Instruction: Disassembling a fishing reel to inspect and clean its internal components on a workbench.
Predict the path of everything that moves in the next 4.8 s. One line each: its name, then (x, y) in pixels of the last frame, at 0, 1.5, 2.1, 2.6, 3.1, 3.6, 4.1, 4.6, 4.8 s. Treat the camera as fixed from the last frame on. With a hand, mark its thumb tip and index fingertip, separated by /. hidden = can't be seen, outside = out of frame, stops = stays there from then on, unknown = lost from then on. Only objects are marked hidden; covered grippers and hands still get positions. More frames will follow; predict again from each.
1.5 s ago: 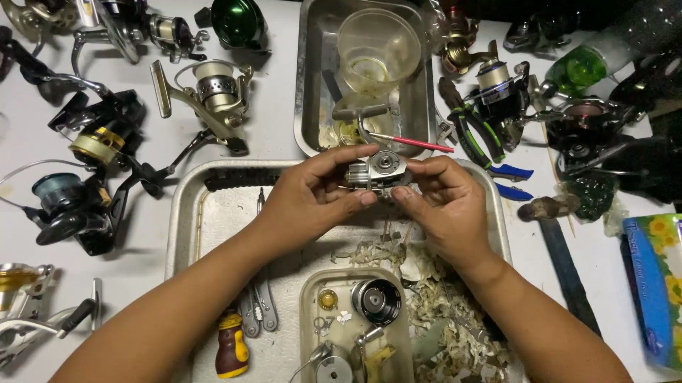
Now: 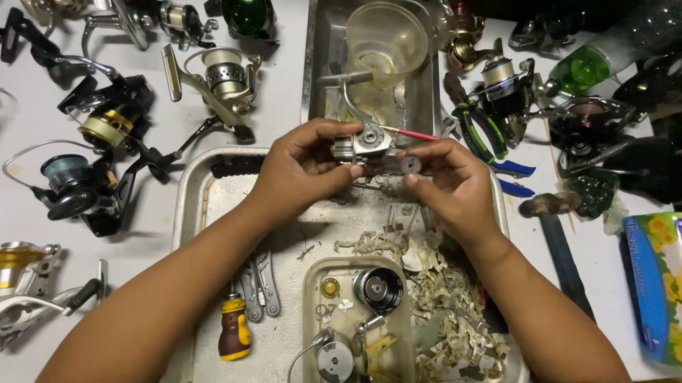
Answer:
silver fishing reel body: (368, 143) (362, 139) (354, 136) (363, 145) stops
small round gray gear: (410, 165) (373, 210) (416, 193) (418, 254) stops
left hand: (361, 172)/(359, 125) (355, 171)/(351, 124) (345, 168)/(340, 121) (355, 176)/(353, 135) stops
right hand: (401, 182)/(409, 153) (371, 222)/(372, 202) (413, 213)/(415, 186) (419, 270)/(418, 248) (425, 259)/(420, 245) (422, 259)/(420, 250) (426, 259)/(427, 247) stops

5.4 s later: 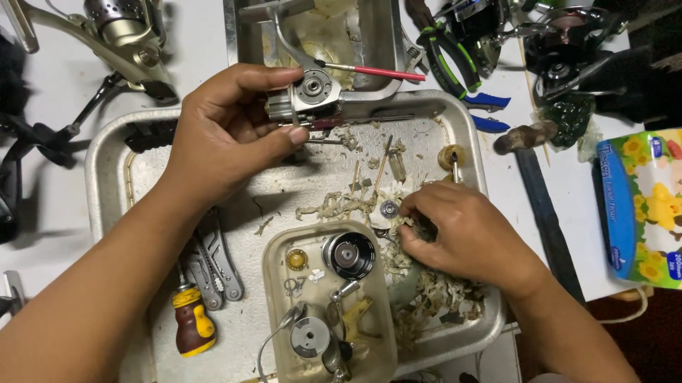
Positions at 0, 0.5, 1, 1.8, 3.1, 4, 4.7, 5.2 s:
silver fishing reel body: (309, 93) (309, 94) (311, 96) (316, 102) (332, 119) (331, 122) stops
small round gray gear: (389, 210) (388, 209) (386, 213) (385, 102) hidden hidden hidden hidden
left hand: (303, 136)/(293, 79) (303, 138)/(293, 80) (305, 137)/(297, 81) (303, 141)/(305, 84) (320, 155)/(325, 101) (321, 157)/(327, 107) (318, 148)/(321, 98) (316, 151)/(324, 102)
right hand: (403, 229)/(403, 213) (387, 218)/(385, 199) (379, 228)/(379, 205) (387, 119)/(395, 88) (355, 147)/(386, 58) (357, 149)/(412, 48) (349, 148)/(358, 136) (348, 147)/(352, 145)

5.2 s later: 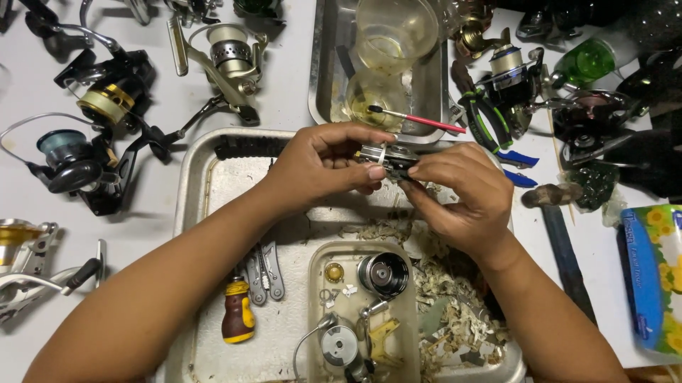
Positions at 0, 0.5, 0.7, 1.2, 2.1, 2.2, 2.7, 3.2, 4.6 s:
right hand: (403, 176)/(408, 174) (406, 177)/(409, 180) (406, 177)/(409, 180) (406, 177)/(410, 180) (405, 179)/(409, 182) (404, 179)/(408, 183) (408, 179)/(408, 184) (406, 182)/(407, 184) (409, 182)/(433, 148)

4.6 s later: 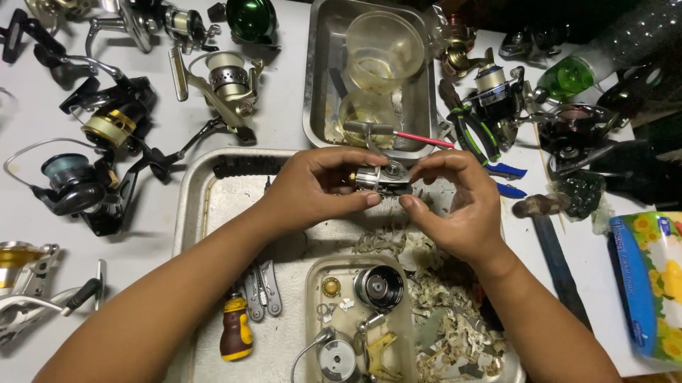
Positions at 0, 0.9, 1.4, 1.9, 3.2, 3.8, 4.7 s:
silver fishing reel body: (387, 178) (377, 163) (376, 167) (378, 169) (387, 178) stops
small round gray gear: hidden (446, 195) (425, 242) stops
left hand: (377, 198)/(381, 158) (365, 189)/(371, 151) (363, 196)/(369, 157) (366, 198)/(371, 160) (373, 204)/(384, 167) stops
right hand: (401, 196)/(423, 163) (446, 204)/(456, 163) (432, 254)/(423, 226) (432, 268)/(434, 251) (401, 194)/(405, 182) (407, 202)/(413, 181) (400, 203)/(410, 188)

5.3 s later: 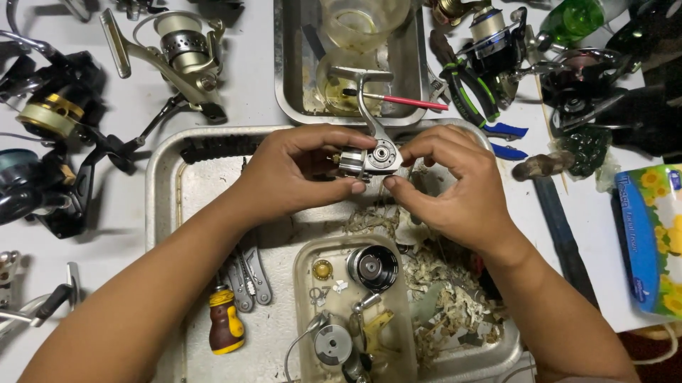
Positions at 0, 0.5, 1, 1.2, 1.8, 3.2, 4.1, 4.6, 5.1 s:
silver fishing reel body: (376, 159) (377, 159) (377, 161) (378, 162) (378, 162) (370, 153) (369, 155) (360, 137) (364, 143)
small round gray gear: (416, 218) (416, 218) (416, 218) (416, 218) (416, 218) (419, 218) (470, 200) (404, 143) (391, 150)
left hand: (361, 189)/(372, 146) (362, 189)/(373, 147) (364, 192)/(374, 150) (363, 192)/(373, 151) (363, 193)/(374, 151) (358, 183)/(367, 142) (357, 187)/(365, 145) (346, 174)/(347, 122) (352, 174)/(357, 124)
right hand: (387, 176)/(400, 166) (389, 174)/(401, 163) (389, 178)/(402, 164) (392, 179)/(402, 165) (390, 182)/(404, 168) (414, 226)/(418, 207) (483, 212)/(462, 186) (396, 165)/(396, 129) (383, 173)/(386, 139)

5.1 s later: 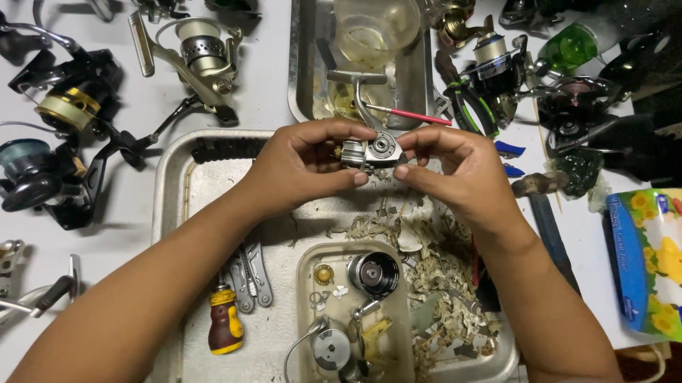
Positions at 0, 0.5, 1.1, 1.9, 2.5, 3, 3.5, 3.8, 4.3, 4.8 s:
right hand: (393, 180)/(396, 148) (386, 178)/(393, 152) (400, 172)/(397, 153) (401, 167)/(400, 151) (400, 162)/(403, 151) (391, 168)/(396, 157) (392, 171)/(398, 154) stops

